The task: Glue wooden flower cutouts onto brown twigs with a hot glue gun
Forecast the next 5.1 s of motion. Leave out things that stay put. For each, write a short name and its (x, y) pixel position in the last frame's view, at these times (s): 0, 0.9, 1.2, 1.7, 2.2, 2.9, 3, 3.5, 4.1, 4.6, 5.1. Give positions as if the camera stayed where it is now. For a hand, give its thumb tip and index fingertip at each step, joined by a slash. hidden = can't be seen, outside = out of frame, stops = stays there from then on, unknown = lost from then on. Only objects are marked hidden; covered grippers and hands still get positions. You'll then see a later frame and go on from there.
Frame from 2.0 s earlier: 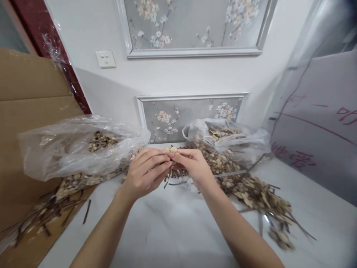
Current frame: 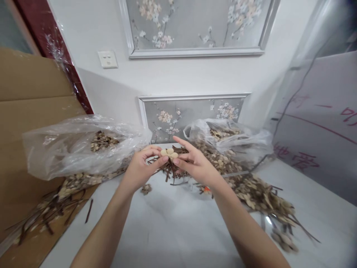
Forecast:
wooden flower with twig stems: (169, 155) (146, 141) (160, 145) (172, 153) (171, 158) (171, 157) (171, 157) (192, 151) hidden hidden hidden
left hand: (167, 157)/(165, 159) (148, 144)/(137, 134) (158, 155)/(152, 145) (162, 156)/(162, 151) (169, 160)/(170, 167) (171, 160)/(168, 169) (172, 160)/(169, 169) (176, 168)/(179, 164) (179, 172)/(179, 175) (203, 219)/(199, 198) (174, 172)/(173, 185)
right hand: (174, 159)/(174, 136) (191, 137)/(180, 142) (174, 157)/(169, 146) (175, 156)/(169, 158) (175, 161)/(167, 155) (173, 164)/(173, 167) (172, 163)/(174, 168) (198, 156)/(197, 162) (294, 183)/(312, 205) (233, 186)/(233, 213) (170, 148)/(185, 170)

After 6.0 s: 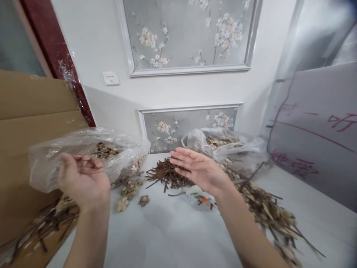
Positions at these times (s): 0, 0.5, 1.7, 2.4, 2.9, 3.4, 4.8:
right hand: (185, 164)/(178, 150) (185, 159)/(185, 154) (178, 156)/(168, 151) (203, 143)/(190, 137) (180, 168)/(191, 135) (185, 153)/(182, 147) (167, 166)/(164, 166)

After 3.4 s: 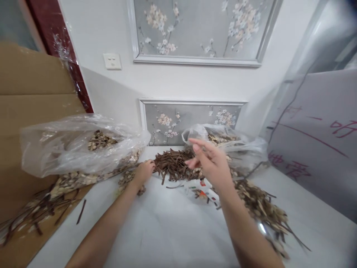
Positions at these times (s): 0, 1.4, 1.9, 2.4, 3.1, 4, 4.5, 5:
brown twig stems: hidden (166, 166) (168, 167) (168, 169) (173, 165) (199, 149) (184, 161) (166, 174)
left hand: (160, 166)/(160, 162) (168, 159)/(166, 154) (173, 162)/(170, 158) (175, 163)/(174, 163) (176, 167)/(174, 165) (96, 133)/(93, 134) (100, 135)/(96, 130) (174, 170)/(168, 179)
right hand: (193, 146)/(188, 140) (171, 158)/(168, 158) (175, 155)/(172, 154) (175, 154)/(174, 153) (183, 150)/(189, 143) (209, 140)/(214, 133) (180, 153)/(184, 144) (171, 164)/(172, 151)

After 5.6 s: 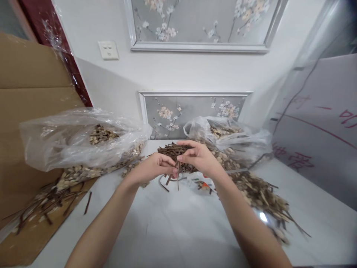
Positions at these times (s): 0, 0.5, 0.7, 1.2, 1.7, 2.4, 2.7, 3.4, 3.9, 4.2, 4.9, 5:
wooden flower cutout: hidden hidden hidden (143, 183) (155, 172) (174, 167) (168, 158) (156, 157) (161, 165) stops
brown twig stems: (175, 171) (175, 173) (174, 173) (123, 146) (143, 170) (163, 176) (157, 168) (145, 171) (148, 182) stops
white hot glue gun: (202, 182) (202, 182) (202, 182) (202, 182) (202, 182) (202, 182) (203, 179) (205, 142) (196, 152) (196, 153) (193, 154) (193, 154)
left hand: (179, 171)/(178, 174) (183, 166)/(181, 174) (182, 167)/(181, 174) (131, 141)/(131, 145) (152, 163)/(139, 169) (172, 167)/(160, 173) (166, 159)/(157, 167) (152, 157)/(149, 166) (157, 165)/(154, 175) stops
right hand: (178, 157)/(177, 144) (178, 158)/(176, 143) (176, 158)/(175, 143) (142, 189)/(141, 174) (157, 169)/(159, 159) (182, 173)/(182, 166) (211, 189)/(215, 188) (200, 153)/(221, 159) (201, 158)/(214, 166) (201, 159)/(214, 166) (198, 161)/(213, 168) (198, 161)/(213, 168)

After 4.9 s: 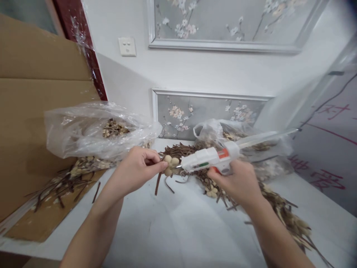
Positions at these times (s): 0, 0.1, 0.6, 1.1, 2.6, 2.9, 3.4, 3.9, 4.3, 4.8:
brown twig stems: (158, 180) (158, 180) (159, 181) (158, 180) (159, 180) (158, 180) (158, 179) (153, 180) (149, 182) (157, 185)
white hot glue gun: (209, 159) (209, 159) (209, 159) (209, 159) (211, 159) (211, 159) (211, 159) (202, 162) (207, 186) (209, 191)
left hand: (168, 163)/(164, 174) (168, 163)/(163, 174) (169, 163)/(164, 174) (169, 162)/(163, 173) (170, 163)/(158, 175) (170, 162)/(156, 173) (168, 161)/(157, 172) (165, 162)/(153, 173) (163, 162)/(146, 172) (170, 166)/(153, 175)
right hand: (212, 166)/(229, 176) (212, 166)/(229, 176) (212, 167)/(229, 177) (212, 167)/(231, 178) (214, 166)/(230, 176) (213, 166)/(232, 176) (214, 166)/(232, 175) (206, 171)/(219, 179) (210, 190)/(212, 190) (235, 190)/(246, 188)

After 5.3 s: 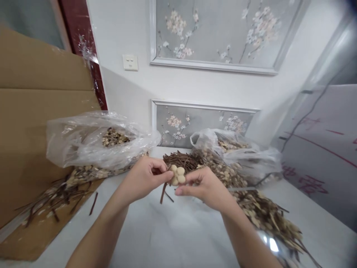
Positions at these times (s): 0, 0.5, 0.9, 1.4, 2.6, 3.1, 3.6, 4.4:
wooden flower cutout: (177, 175) (181, 176) (177, 173) (184, 183) (180, 170) stops
brown twig stems: (164, 190) (168, 190) (165, 187) (169, 194) (169, 190) (169, 190) (169, 190) (177, 188)
left hand: (173, 172)/(165, 182) (176, 173)/(170, 183) (174, 171)/(167, 180) (181, 181)/(170, 190) (181, 180)/(170, 188) (182, 180)/(166, 185) (181, 181)/(167, 186) (179, 179)/(163, 185)
right hand: (175, 192)/(183, 195) (178, 189)/(194, 193) (193, 167)/(192, 169) (188, 172)/(183, 180) (185, 164)/(176, 165) (184, 167)/(175, 167) (180, 172)/(175, 173) (182, 171)/(177, 172)

